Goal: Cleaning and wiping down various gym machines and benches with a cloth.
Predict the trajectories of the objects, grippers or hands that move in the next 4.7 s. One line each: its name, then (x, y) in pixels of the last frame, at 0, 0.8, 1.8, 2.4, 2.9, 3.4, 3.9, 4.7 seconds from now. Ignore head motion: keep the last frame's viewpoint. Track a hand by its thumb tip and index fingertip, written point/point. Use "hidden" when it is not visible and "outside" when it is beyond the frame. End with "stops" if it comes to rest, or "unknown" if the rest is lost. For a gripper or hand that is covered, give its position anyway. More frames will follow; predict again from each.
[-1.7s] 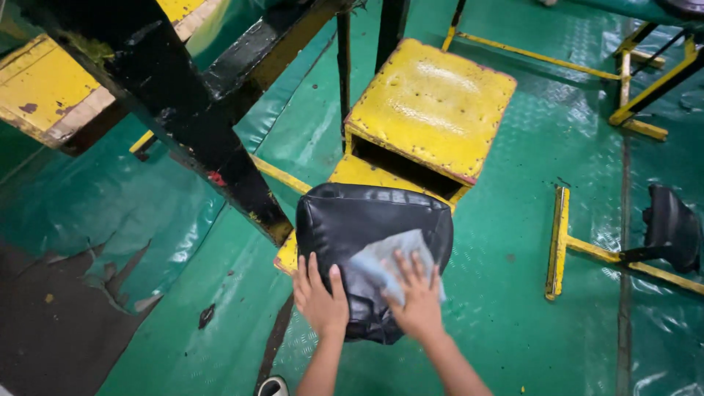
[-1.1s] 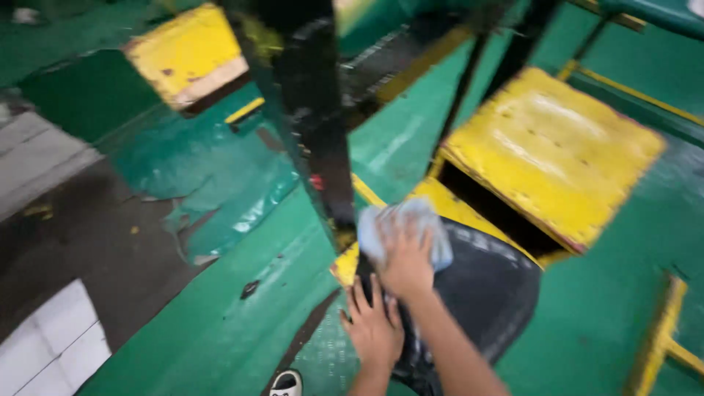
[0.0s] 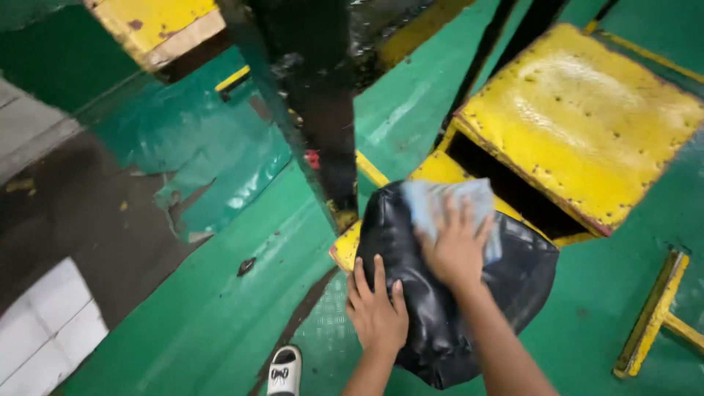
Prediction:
light blue cleaning cloth: (451, 215) (494, 239) (525, 359) outside (467, 342) (542, 333) (588, 348) (567, 288)
loose black leather cushion: (451, 280) (458, 271) (439, 277) (448, 290) (451, 276) (474, 275) (499, 278) (504, 255)
left hand: (398, 279)/(376, 252) (398, 304)/(346, 287) outside/(420, 325) outside/(460, 344) (430, 373)/(438, 336) (474, 366)/(477, 315) (554, 390)/(566, 329) (511, 337)/(511, 288)
right hand: (420, 233)/(436, 203) (446, 247)/(469, 217) outside/(528, 365) (489, 389)/(486, 383) (434, 360)/(463, 333) (525, 354)/(558, 336) (574, 357)/(572, 349) (523, 309)/(546, 266)

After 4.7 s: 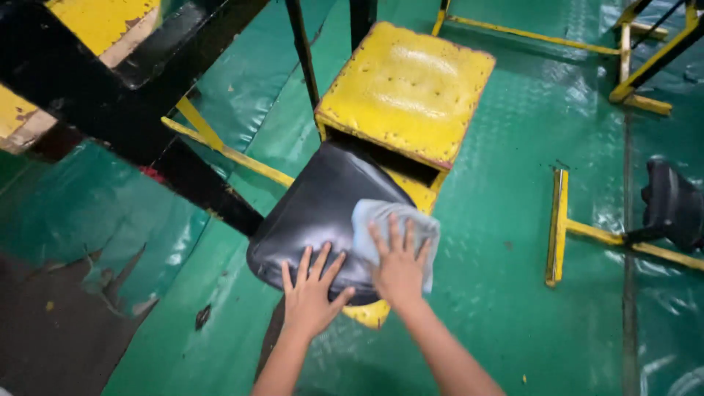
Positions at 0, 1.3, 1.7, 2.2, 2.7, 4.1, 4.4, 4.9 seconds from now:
light blue cleaning cloth: (394, 235) (413, 190) (356, 287) (296, 222) (384, 274) outside outside outside
loose black leather cushion: (330, 225) (363, 231) (360, 233) (354, 242) (342, 241) hidden hidden hidden
left hand: (352, 291)/(343, 251) (325, 244)/(299, 227) (297, 254)/(287, 232) (293, 262)/(284, 242) (292, 274)/(276, 256) outside outside outside
right hand: (368, 264)/(371, 223) (394, 214)/(392, 179) (374, 328)/(335, 297) (279, 254)/(277, 216) (360, 306)/(359, 264) outside outside outside

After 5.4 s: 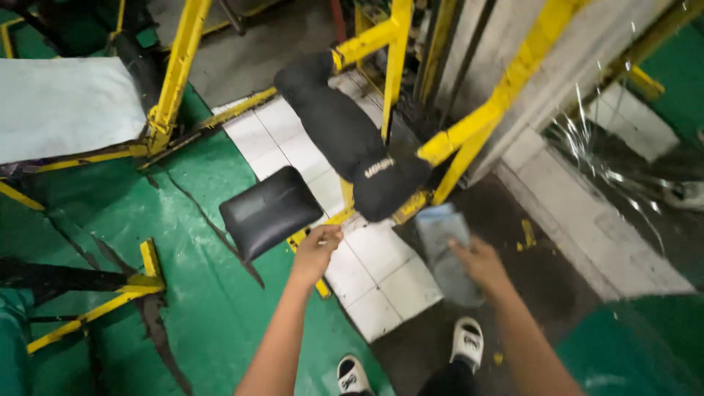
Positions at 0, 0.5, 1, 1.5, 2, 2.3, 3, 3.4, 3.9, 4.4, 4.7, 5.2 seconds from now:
light blue cleaning cloth: (448, 253) (430, 156) (473, 120) (480, 148) (430, 133) (448, 90) (417, 71) (418, 77) (382, 99) (330, 54) (326, 47) (314, 47)
left hand: (336, 234)/(339, 229) (426, 171)/(410, 155) (438, 150)/(423, 137) (455, 144)/(457, 145) (429, 125)/(427, 133) (432, 77)/(429, 86) (383, 77)/(359, 71) (384, 79)/(359, 74) (341, 100)/(336, 104) (363, 76)/(336, 71) (362, 83)/(334, 78) (366, 84)/(337, 77)
right hand: (451, 242)/(454, 239) (450, 170)/(436, 149) (473, 133)/(454, 120) (502, 116)/(470, 134) (445, 120)/(428, 145) (467, 62)/(444, 84) (425, 80)/(413, 58) (419, 78)/(415, 69) (392, 92)/(385, 100) (337, 66)/(324, 48) (335, 60)/(321, 38) (323, 54)/(311, 42)

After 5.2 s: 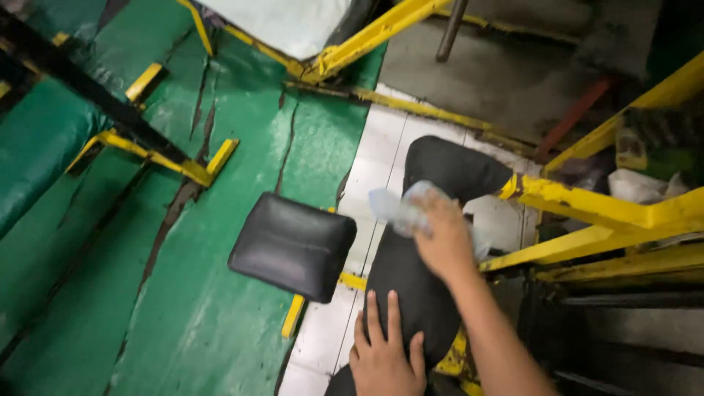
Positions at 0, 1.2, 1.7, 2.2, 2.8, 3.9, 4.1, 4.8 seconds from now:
light blue cleaning cloth: (409, 211) outside outside outside outside outside outside outside
left hand: (419, 335)/(390, 290) outside unknown
right hand: (413, 229)/(412, 202) outside outside outside outside outside outside outside

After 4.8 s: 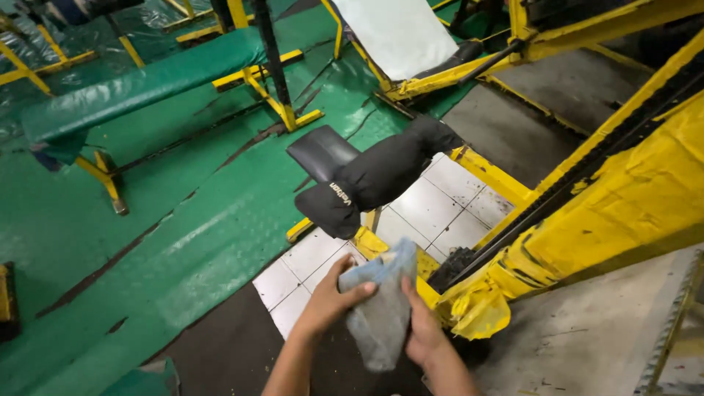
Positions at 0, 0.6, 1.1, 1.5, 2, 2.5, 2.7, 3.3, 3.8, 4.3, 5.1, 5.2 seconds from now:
light blue cleaning cloth: (382, 303) (406, 287) (550, 295) (624, 183) (563, 242) (587, 266) (546, 286) (481, 296) (423, 305) (326, 283) (227, 312) (222, 316)
left hand: (371, 287)/(349, 257) (395, 266)/(391, 251) (546, 242)/(523, 217) (635, 166)/(608, 134) (579, 254)/(561, 179) (540, 242)/(547, 211) (512, 238)/(516, 222) (474, 275)/(466, 264) (412, 292)/(414, 290) (299, 283)/(310, 276) (194, 343)/(191, 345) (197, 345)/(189, 353)
right hand: (406, 282)/(381, 282) (429, 281)/(410, 273) (538, 323)/(597, 302) (571, 214)/(675, 198) (546, 260)/(601, 230) (569, 260)/(572, 247) (547, 290)/(543, 290) (481, 319)/(483, 312) (460, 271)/(418, 271) (357, 278)/(355, 265) (254, 281)/(247, 280) (241, 285)/(233, 284)

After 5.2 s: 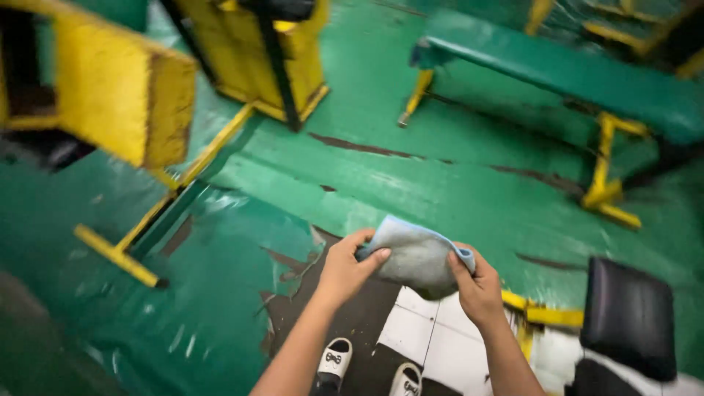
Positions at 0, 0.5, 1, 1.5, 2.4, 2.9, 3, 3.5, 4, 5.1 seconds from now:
light blue cleaning cloth: (418, 255) (376, 276) (338, 291) (287, 267) (293, 320) (281, 309) (281, 314) (247, 319) (107, 280) (90, 70)
left hand: (391, 252)/(380, 246) (361, 293)/(355, 255) (305, 289)/(303, 273) (259, 277)/(258, 280) (248, 290)/(272, 273) (197, 312)/(254, 271) (231, 315)/(262, 285) (226, 330)/(244, 300) (50, 301)/(50, 282) (56, 85)/(42, 85)
right hand: (451, 255)/(447, 246) (382, 281)/(373, 264) (339, 273)/(343, 258) (316, 246)/(314, 242) (310, 308)/(308, 294) (306, 280)/(307, 269) (300, 282)/(303, 267) (282, 292)/(269, 278) (146, 278)/(151, 263) (117, 61)/(110, 50)

